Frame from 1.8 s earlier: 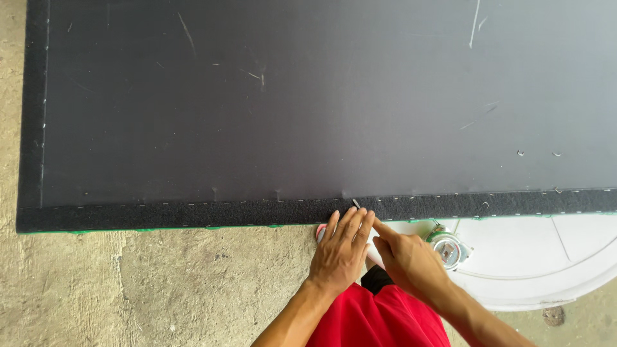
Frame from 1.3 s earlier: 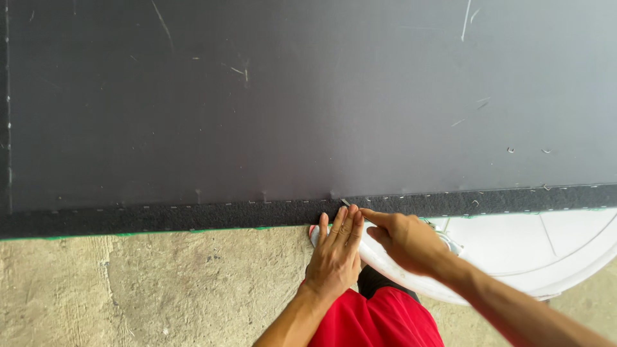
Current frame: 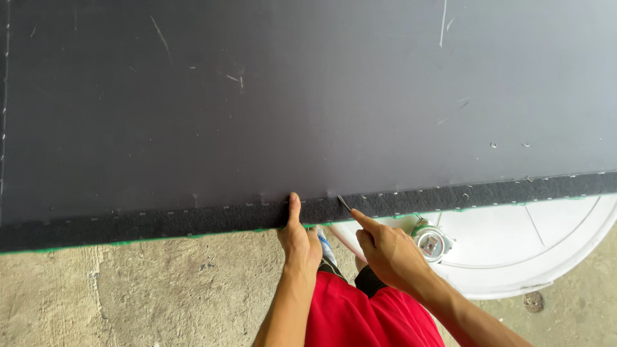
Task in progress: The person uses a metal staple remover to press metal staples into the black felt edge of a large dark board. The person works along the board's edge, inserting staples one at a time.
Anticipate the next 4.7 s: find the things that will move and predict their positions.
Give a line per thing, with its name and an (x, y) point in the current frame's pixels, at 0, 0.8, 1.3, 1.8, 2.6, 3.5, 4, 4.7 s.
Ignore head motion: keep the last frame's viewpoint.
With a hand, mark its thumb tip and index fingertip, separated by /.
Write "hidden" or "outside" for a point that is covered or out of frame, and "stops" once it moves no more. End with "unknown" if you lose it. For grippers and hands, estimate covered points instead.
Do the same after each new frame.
metal staple remover: (344, 203) (341, 202) (340, 201) (338, 202) (341, 207) (332, 203) (337, 189) (333, 202)
left hand: (294, 199)/(284, 198) (289, 198)/(298, 207) (338, 160)/(339, 130) (336, 161)/(338, 132) (342, 168)/(339, 135) (338, 172)/(347, 145) stops
right hand: (364, 232)/(358, 209) (355, 228)/(351, 204) (357, 221)/(348, 204) (347, 238)/(345, 206) (345, 237)/(349, 214) (315, 231)/(333, 212) (318, 217)/(338, 198) (318, 234)/(336, 211)

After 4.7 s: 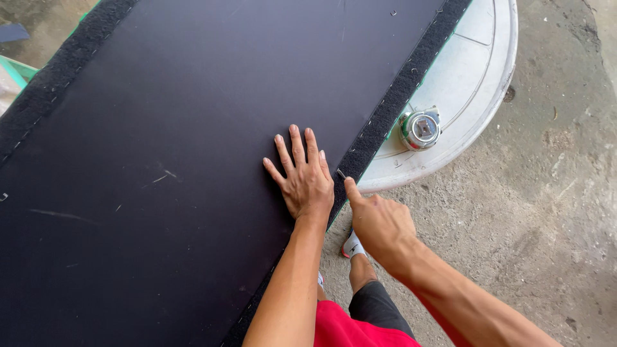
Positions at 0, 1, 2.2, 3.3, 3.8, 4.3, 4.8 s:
metal staple remover: (342, 175) (341, 162) (331, 190) (328, 189) (329, 189) (322, 205) (322, 204)
left hand: (322, 153)/(306, 129) (296, 141)/(278, 111) stops
right hand: (359, 208)/(351, 179) (348, 200)/(346, 166) (354, 225)/(341, 192) (349, 230)/(335, 192) (343, 231)/(338, 196) (351, 241)/(334, 206) (348, 237)/(331, 202)

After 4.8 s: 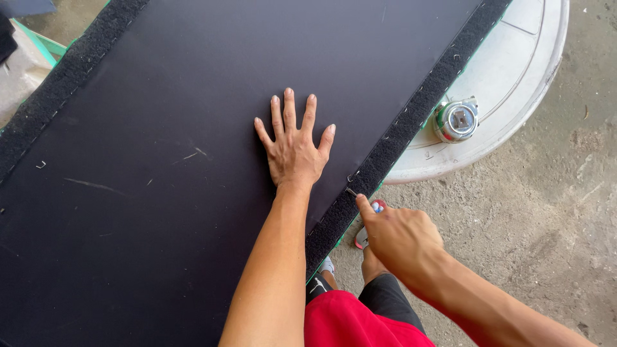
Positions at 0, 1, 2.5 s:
metal staple remover: (353, 193) (349, 191) (344, 209)
right hand: (379, 227)/(363, 191) (372, 227)/(355, 190) (375, 256)/(359, 215)

